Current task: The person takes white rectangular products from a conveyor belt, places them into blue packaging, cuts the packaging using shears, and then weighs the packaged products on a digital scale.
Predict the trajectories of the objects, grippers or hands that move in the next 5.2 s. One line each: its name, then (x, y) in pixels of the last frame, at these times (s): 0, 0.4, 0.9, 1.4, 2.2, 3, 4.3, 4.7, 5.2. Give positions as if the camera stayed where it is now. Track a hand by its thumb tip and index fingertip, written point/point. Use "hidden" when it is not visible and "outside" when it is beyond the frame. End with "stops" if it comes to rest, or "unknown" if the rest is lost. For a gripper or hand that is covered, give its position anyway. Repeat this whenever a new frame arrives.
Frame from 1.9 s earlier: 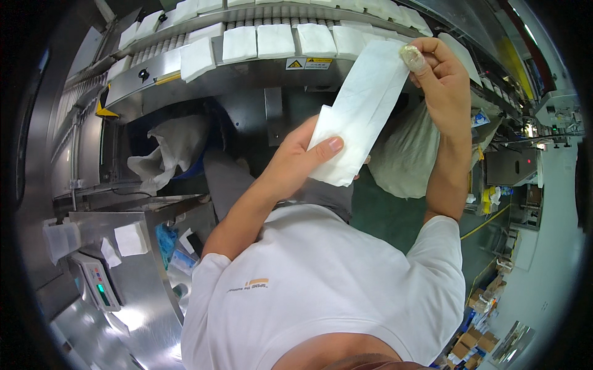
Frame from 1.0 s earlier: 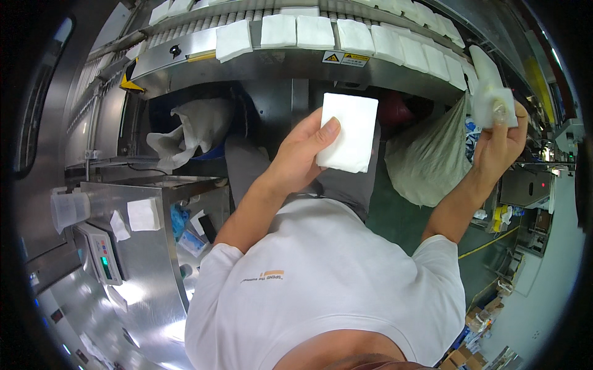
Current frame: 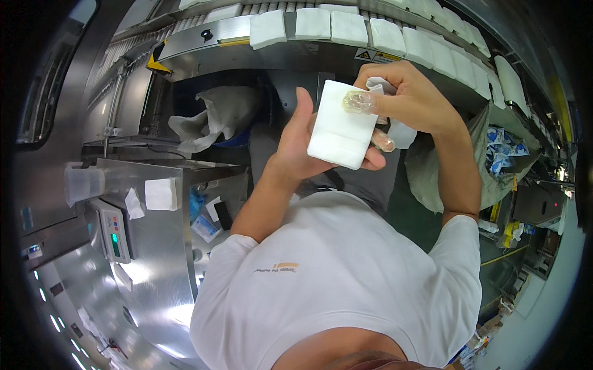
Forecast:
stack of folded white wipes: (343, 125) (329, 121) (323, 117) (261, 165) (277, 114) (379, 127) (177, 241) (167, 244) (167, 249)
unfolded white wipe: (398, 125) (377, 118) (372, 122) (274, 132) hidden hidden hidden hidden hidden
left hand: (296, 85)/(378, 109) (296, 120)/(351, 113) (314, 162)/(329, 122) (259, 167)/(276, 146) (289, 135)/(266, 99) (391, 169)/(373, 105) (152, 272)/(146, 267) (125, 272)/(125, 280) (117, 279)/(118, 280)
right hand: (364, 106)/(364, 103) (345, 98)/(348, 98) (344, 91)/(345, 95) (251, 113)/(246, 106) (277, 137)/(281, 111) (399, 135)/(385, 115) (175, 233)/(162, 224) (166, 238)/(152, 227) (163, 236)/(147, 231)

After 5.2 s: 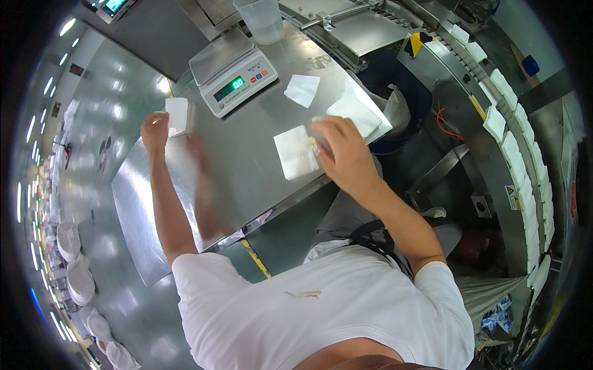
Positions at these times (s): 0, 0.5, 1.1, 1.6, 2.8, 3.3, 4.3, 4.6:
single folded white wipe: (176, 115) (320, 144) (435, 179) (463, 185) (512, 238) (499, 214) (319, 167) (299, 151)
left hand: (165, 114)/(163, 115) (291, 145)/(279, 130) (407, 195)/(402, 155) (432, 208)/(439, 168) (346, 204)/(341, 188) (451, 208)/(452, 175) (321, 186)/(303, 175) (302, 169)/(280, 165)
right hand: (320, 144)/(319, 124) (334, 148)/(323, 122) (456, 174)/(453, 156) (481, 187)/(483, 169) (520, 255)/(513, 254) (516, 221)/(512, 221) (330, 147)/(322, 139) (306, 132)/(302, 122)

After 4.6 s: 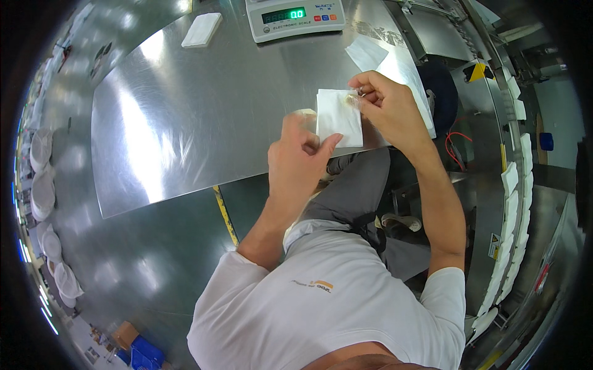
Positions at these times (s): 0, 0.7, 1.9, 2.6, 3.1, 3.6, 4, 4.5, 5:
stack of folded white wipes: (335, 119) (334, 116) outside outside outside outside (442, 167) (522, 229) (522, 228)
left hand: (335, 138)/(311, 123) (323, 134)/(308, 122) outside outside outside outside (447, 163)/(462, 131) (480, 195)/(490, 168) (427, 207)/(438, 183)
right hand: (356, 101)/(354, 88) (348, 103)/(346, 91) (421, 168)/(420, 144) (420, 190)/(422, 172) (408, 196)/(409, 179) (419, 183)/(420, 169) (445, 183)/(445, 156) (521, 233)/(519, 229) (522, 232)/(522, 238)

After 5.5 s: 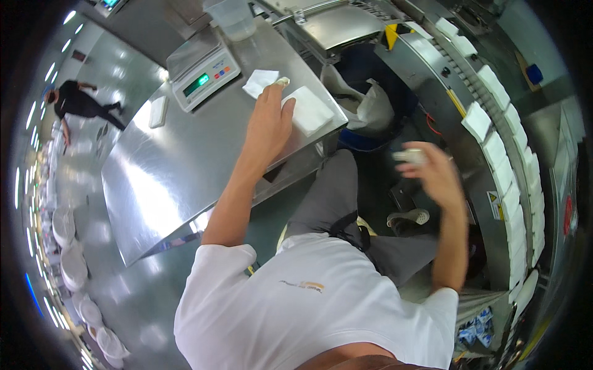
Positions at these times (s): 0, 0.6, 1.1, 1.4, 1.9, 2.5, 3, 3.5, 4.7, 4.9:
stack of folded white wipes: (309, 111) (358, 156) (401, 189) (332, 141) (174, 60) (178, 64) (178, 64) (176, 62) (476, 214) (498, 198)
left hand: (291, 104)/(285, 87) (333, 138)/(330, 113) (380, 173)/(381, 148) (316, 133)/(314, 106) (168, 64)/(167, 64) (168, 62)/(170, 74) (167, 62)/(169, 76) (168, 86)/(164, 70) (466, 209)/(471, 184) (491, 187)/(492, 165)
right hand: (422, 155)/(413, 144) (364, 162)/(367, 156) (402, 206)/(408, 191) (375, 194)/(378, 176) (358, 209)/(357, 194) (367, 198)/(366, 186) (365, 202)/(364, 191) (358, 205)/(360, 195) (454, 220)/(456, 212) (453, 228)/(460, 218)

